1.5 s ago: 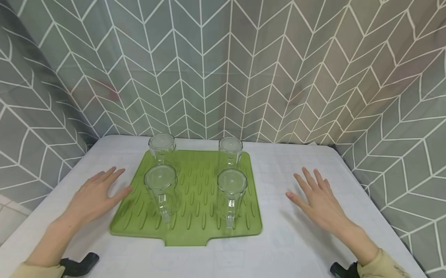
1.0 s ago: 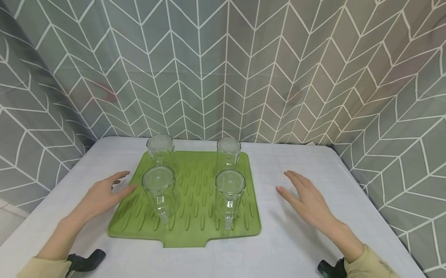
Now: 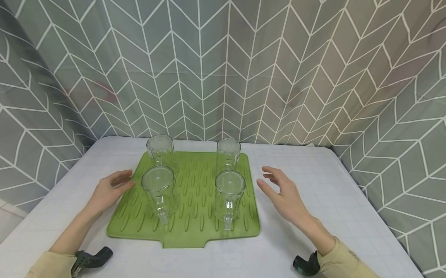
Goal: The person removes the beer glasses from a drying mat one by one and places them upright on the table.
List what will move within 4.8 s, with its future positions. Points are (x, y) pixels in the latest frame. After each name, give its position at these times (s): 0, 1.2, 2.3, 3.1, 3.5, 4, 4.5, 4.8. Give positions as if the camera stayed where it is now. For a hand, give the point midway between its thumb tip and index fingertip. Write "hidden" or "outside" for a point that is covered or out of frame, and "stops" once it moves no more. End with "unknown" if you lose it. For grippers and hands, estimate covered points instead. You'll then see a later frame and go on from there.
clear glass beer mug: (229, 198) (229, 198) (229, 198) (230, 197) (232, 197) (235, 196) (238, 196) (238, 196)
right hand: (260, 176) (227, 182) (225, 184) (227, 185) (230, 184) (236, 182) (241, 181) (244, 182)

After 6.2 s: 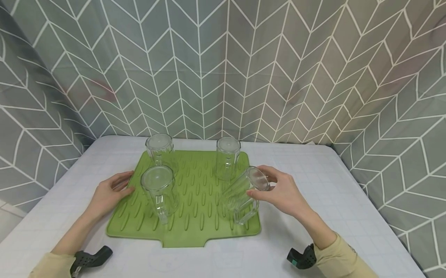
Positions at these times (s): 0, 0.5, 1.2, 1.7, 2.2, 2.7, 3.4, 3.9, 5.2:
clear glass beer mug: (243, 193) (242, 191) (241, 187) (238, 183) (235, 180) (234, 178) (234, 175) (234, 174) (234, 170)
right hand: (252, 180) (253, 179) (254, 177) (253, 178) (255, 176) (254, 175) (254, 174) (254, 173) (256, 169)

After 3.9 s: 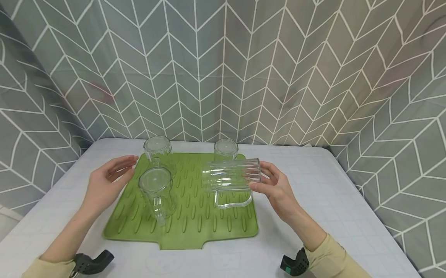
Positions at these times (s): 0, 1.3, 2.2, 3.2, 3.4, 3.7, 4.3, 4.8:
clear glass beer mug: (231, 175) (232, 172) (230, 167) stops
left hand: (129, 165) (162, 160) (193, 169) (198, 173) (198, 173) (197, 172) (196, 170) (196, 168)
right hand: (252, 175) (253, 171) (251, 166) (248, 164) (248, 165) stops

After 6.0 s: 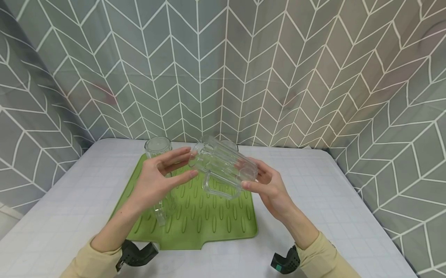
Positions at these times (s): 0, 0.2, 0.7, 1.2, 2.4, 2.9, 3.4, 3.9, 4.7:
clear glass beer mug: (224, 164) (223, 165) (220, 165) (218, 167) (220, 173) (227, 181) stops
left hand: (190, 162) (189, 161) (192, 164) (194, 166) (208, 177) (213, 185) (214, 186) (213, 187) (175, 154)
right hand: (241, 171) (239, 173) (233, 178) (230, 182) (223, 187) stops

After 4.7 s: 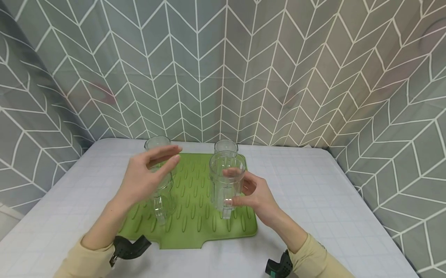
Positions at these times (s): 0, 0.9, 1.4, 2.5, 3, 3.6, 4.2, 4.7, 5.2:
clear glass beer mug: (227, 181) (230, 180) (230, 180) (239, 177) (250, 171) (265, 166) (272, 166) (277, 166) (284, 167)
left hand: (175, 154) (131, 147) (128, 158) (131, 168) stops
right hand: (225, 187) (228, 187) (229, 186) (238, 182) (249, 176) (264, 169) (273, 169) (278, 168) (285, 169)

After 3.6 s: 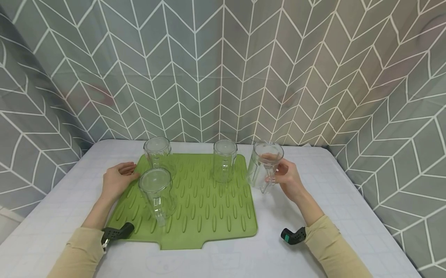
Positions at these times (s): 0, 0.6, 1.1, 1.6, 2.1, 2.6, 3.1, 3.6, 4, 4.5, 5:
clear glass beer mug: (264, 165) (272, 165) (277, 165) (284, 166) (293, 165) (299, 165) (307, 164) (314, 165) stops
right hand: (263, 168) (272, 168) (277, 168) (285, 168) (294, 170) (299, 168) (308, 168) (316, 167) stops

